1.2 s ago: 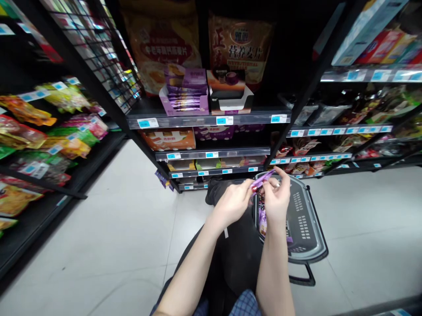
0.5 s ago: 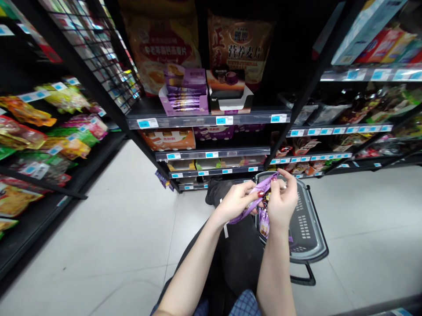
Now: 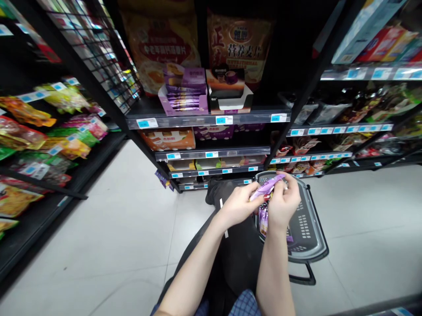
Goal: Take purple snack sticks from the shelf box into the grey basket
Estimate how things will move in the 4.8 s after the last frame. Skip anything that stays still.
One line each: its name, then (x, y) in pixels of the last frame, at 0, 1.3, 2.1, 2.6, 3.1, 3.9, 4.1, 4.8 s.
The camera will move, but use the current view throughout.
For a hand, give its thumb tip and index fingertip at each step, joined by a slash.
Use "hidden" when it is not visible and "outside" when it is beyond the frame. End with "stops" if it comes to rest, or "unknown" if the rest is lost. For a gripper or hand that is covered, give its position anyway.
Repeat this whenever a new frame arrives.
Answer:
bunch of purple snack sticks: (260, 192) (247, 187) (224, 171) (231, 169) (222, 168) (202, 168) stops
left hand: (264, 197)/(259, 201) (247, 177)/(247, 181) (224, 166)/(223, 169) (233, 170)/(236, 178) (232, 168)/(232, 168) (207, 161)/(207, 162) (207, 161)/(207, 162) (222, 165)/(218, 164)
right hand: (280, 180)/(277, 173) (250, 181)/(251, 177) (239, 185)/(235, 178) (243, 181)/(239, 183) (235, 181)/(235, 183) (231, 183)/(228, 176) (232, 184)/(228, 177) (236, 182)/(234, 177)

